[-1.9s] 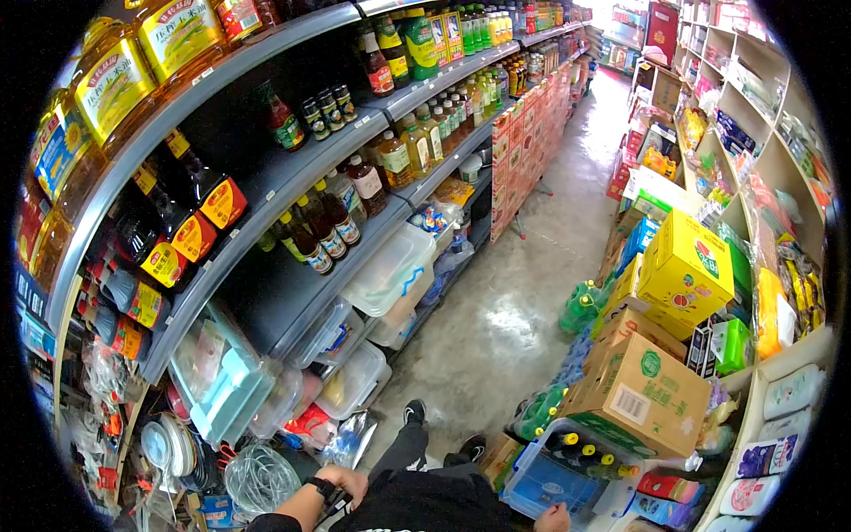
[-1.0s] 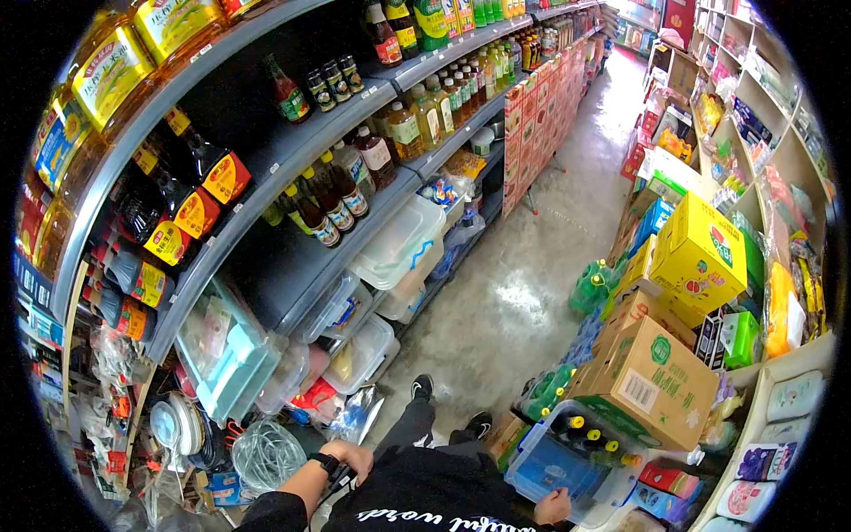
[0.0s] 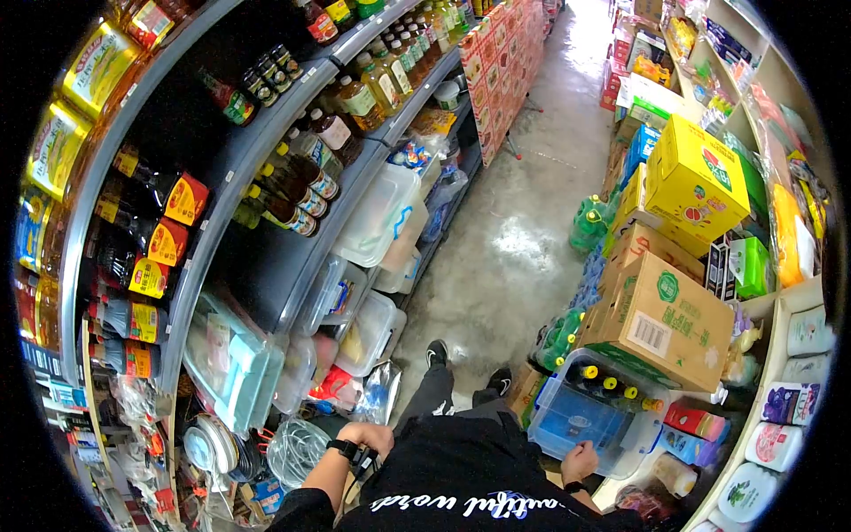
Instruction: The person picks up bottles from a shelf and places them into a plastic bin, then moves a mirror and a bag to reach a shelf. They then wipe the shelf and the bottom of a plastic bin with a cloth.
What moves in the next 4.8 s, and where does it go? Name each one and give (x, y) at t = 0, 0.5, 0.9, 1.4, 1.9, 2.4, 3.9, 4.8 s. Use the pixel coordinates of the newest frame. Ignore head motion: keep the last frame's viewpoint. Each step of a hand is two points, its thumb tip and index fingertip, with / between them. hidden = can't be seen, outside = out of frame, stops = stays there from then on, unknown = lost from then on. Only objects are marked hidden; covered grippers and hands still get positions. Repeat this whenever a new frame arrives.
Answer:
left hand: (379, 463)/(382, 457) (381, 460)/(377, 452) (379, 463)/(380, 457) (379, 463)/(377, 456) (378, 459)/(379, 454) (380, 408)/(367, 398) (384, 422)/(380, 421) (385, 416)/(381, 415)

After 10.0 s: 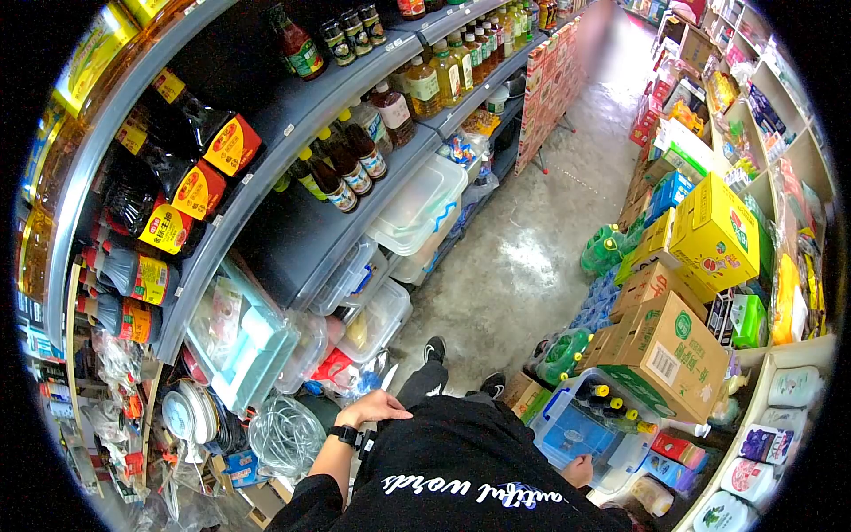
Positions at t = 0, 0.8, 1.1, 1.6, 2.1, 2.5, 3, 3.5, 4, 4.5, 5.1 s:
dark sauce bottle with yellow cap: (330, 182) (330, 182) (330, 182) (330, 182) (330, 182) (327, 178) (328, 184) (398, 267) (576, 461) (604, 440) (584, 406)
left hand: (409, 418)/(402, 414) (408, 419)/(400, 415) (407, 419)/(400, 415) (403, 419)/(399, 414) (342, 203)/(310, 197) (350, 176)/(325, 169) (349, 182)/(327, 169) (420, 280)/(418, 253) (559, 456)/(586, 447) (544, 407)/(549, 399) (457, 366)/(459, 366)
right hand: (581, 459)/(581, 458) (581, 458)/(581, 458) (580, 458)/(581, 458) (580, 460)/(581, 459) (581, 460)/(581, 460) (582, 461)/(584, 460) (583, 474)/(587, 474) (550, 421)/(558, 414) (582, 466)/(596, 468) (607, 436)/(608, 447) (582, 405)/(589, 414)

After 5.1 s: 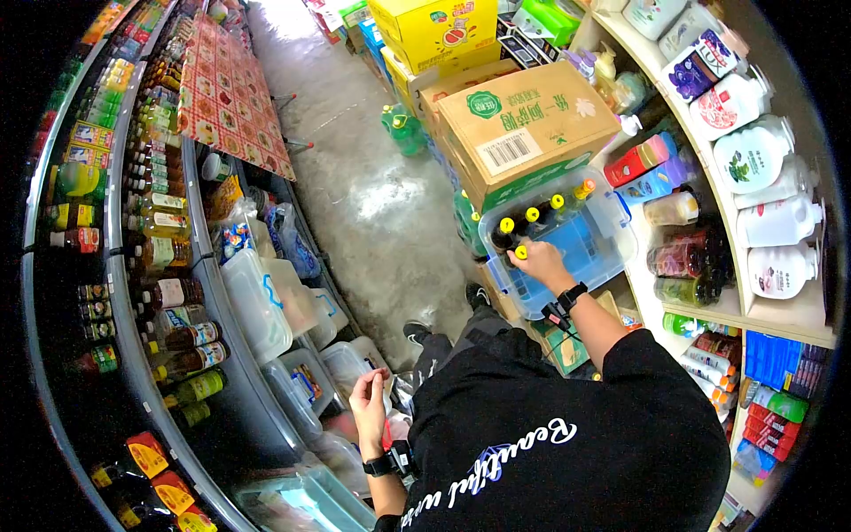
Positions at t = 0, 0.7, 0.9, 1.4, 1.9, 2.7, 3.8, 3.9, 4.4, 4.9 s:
dark sauce bottle with yellow cap: (194, 360) (194, 360) (194, 360) (194, 360) (193, 360) (211, 382) (587, 296) (582, 273) (542, 251) (535, 244)
left hand: (378, 376)/(383, 371) (384, 375)/(387, 370) (364, 376)/(363, 371) (215, 388)/(208, 399) (199, 340)/(194, 364) (220, 363)/(204, 370) (483, 337)/(485, 306) (433, 323)/(435, 308) (337, 365)/(348, 363) (346, 376)/(353, 374)
right hand: (509, 254)/(525, 250) (506, 267)/(529, 254) (515, 286)/(539, 293) (528, 301)/(558, 306) (534, 331)/(556, 344) (505, 344)/(521, 332) (591, 287)/(603, 284) (580, 264)/(596, 270) (537, 245)/(551, 245) (527, 242)/(542, 242)

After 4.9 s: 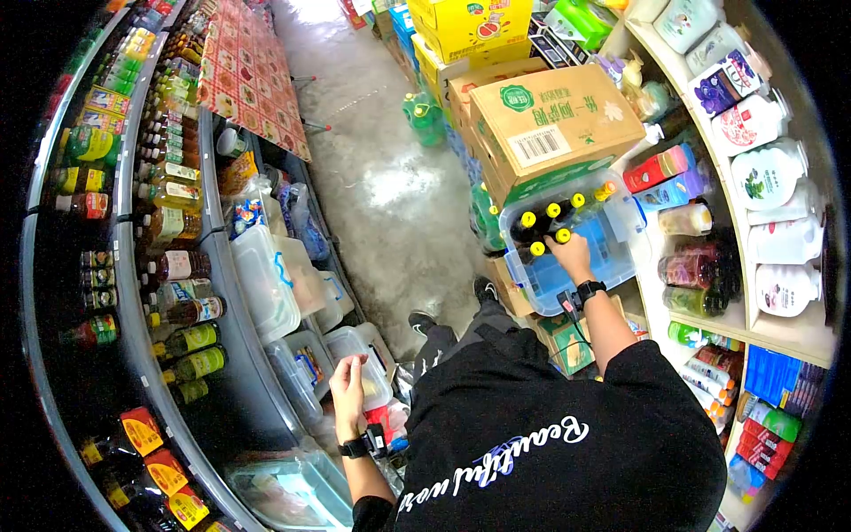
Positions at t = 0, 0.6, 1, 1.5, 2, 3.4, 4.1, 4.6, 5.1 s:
dark sauce bottle with yellow cap: (191, 313) (191, 313) (191, 314) (190, 311) (191, 315) (639, 284) (603, 233) (585, 226) (577, 232)
left hand: (358, 360)/(365, 358) (239, 338)/(231, 344) (207, 309)/(199, 330) (194, 298)/(183, 315) (204, 307)/(188, 311) (604, 301)/(614, 264) (477, 286)/(474, 278) (463, 302)/(461, 293) (421, 310)/(415, 303)
right hand: (547, 238)/(560, 239) (579, 284)/(595, 286) (598, 282)/(605, 281) (565, 319)/(570, 317) (518, 295)/(523, 292) (616, 293)/(631, 280) (588, 237)/(596, 241) (573, 233)/(577, 225) (574, 241)/(577, 227)

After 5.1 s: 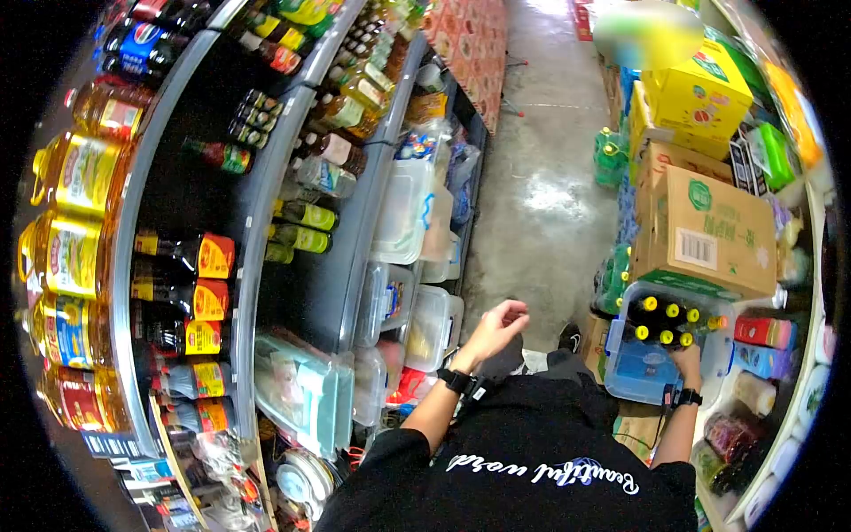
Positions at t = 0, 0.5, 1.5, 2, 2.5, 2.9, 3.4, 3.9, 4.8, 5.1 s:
clear bottle with green label and yellow neck: (300, 238) (300, 238) (310, 241) (298, 253) (393, 279) (564, 358) (657, 426) (667, 380) (632, 356) (633, 357)
left hand: (527, 319)/(525, 310) (350, 262)/(338, 258) (311, 236)/(296, 234) (315, 253)/(292, 251) (418, 287)/(390, 258) (568, 347)/(587, 324) (616, 394)/(651, 370) (561, 330)/(567, 320) (501, 319)/(506, 308) (499, 319)/(503, 310)
right hand: (669, 347)/(678, 337) (684, 382)/(700, 380) (664, 402)/(677, 405) (675, 391)/(685, 391) (596, 328)/(609, 304) (546, 395)/(583, 361) (661, 428)/(663, 430) (669, 377)/(672, 380) (633, 352)/(643, 354) (627, 359)/(645, 356)

